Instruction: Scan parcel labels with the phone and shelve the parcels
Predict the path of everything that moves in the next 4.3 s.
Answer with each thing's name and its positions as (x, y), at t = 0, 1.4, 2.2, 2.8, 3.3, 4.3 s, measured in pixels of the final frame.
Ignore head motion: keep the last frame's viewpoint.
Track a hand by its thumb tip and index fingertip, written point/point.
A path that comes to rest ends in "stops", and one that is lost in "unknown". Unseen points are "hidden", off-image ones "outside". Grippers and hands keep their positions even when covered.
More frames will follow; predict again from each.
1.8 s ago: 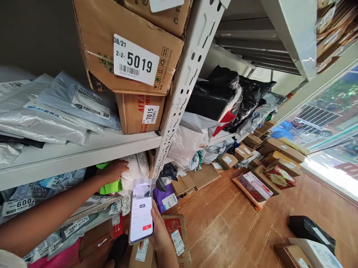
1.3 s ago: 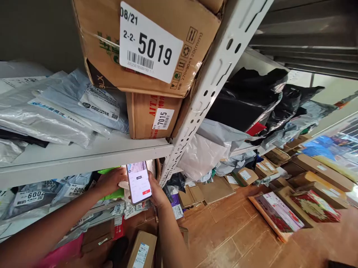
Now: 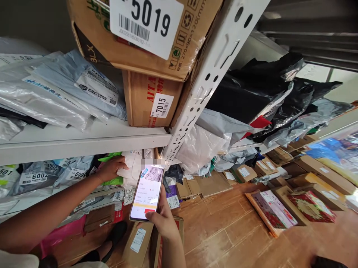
smartphone: (147, 193) (151, 214) (149, 221) (143, 212) (134, 175) (134, 178)
white padded mailer: (131, 167) (134, 167) (134, 167) (133, 165) (122, 167) (123, 166)
right hand: (144, 215)/(154, 180) (149, 234)/(164, 198) (145, 245)/(160, 201) (133, 236)/(150, 197) (137, 177)/(137, 167) (134, 193)/(139, 170)

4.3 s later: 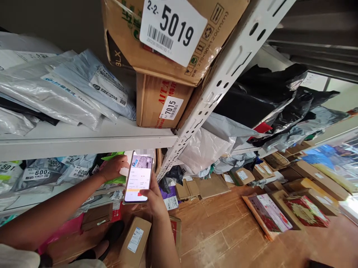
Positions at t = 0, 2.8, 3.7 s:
smartphone: (139, 177) (148, 174) (162, 211)
white padded mailer: (126, 165) (132, 170) (141, 167)
left hand: (129, 170)/(127, 171) (134, 164)/(130, 169) (134, 165)/(128, 169)
right hand: (139, 192)/(143, 169) (156, 175)/(151, 166) (158, 227)/(173, 198)

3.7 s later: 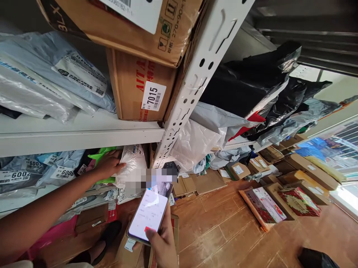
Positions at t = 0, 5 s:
smartphone: (151, 211) outside
left hand: (124, 163)/(118, 168) (137, 224)/(140, 210)
right hand: (145, 229)/(165, 196) outside

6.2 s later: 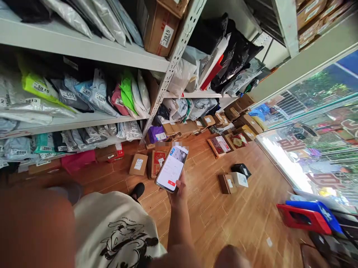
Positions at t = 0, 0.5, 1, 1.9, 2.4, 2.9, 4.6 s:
smartphone: (172, 167) (163, 195) (137, 210) (156, 137) hidden hidden hidden
right hand: (174, 180)/(176, 159) (163, 207)/(171, 189) (140, 210)/(147, 196) (158, 133)/(156, 135) (138, 145)/(141, 138) (135, 132)/(134, 128) (131, 137)/(134, 128)

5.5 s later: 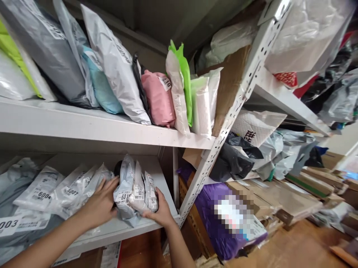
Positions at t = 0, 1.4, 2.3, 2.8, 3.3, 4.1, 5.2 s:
smartphone: hidden hidden hidden (224, 213) outside outside outside
bunch of small grey-white mailers: (135, 190) (137, 184) (137, 183) (138, 180) stops
left hand: (113, 201)/(123, 187) (121, 214)/(119, 213) (142, 263)/(152, 251) outside outside outside outside
right hand: (142, 216)/(154, 186) (154, 204)/(153, 194) (157, 212)/(162, 199) (218, 189)/(231, 190) outside outside outside

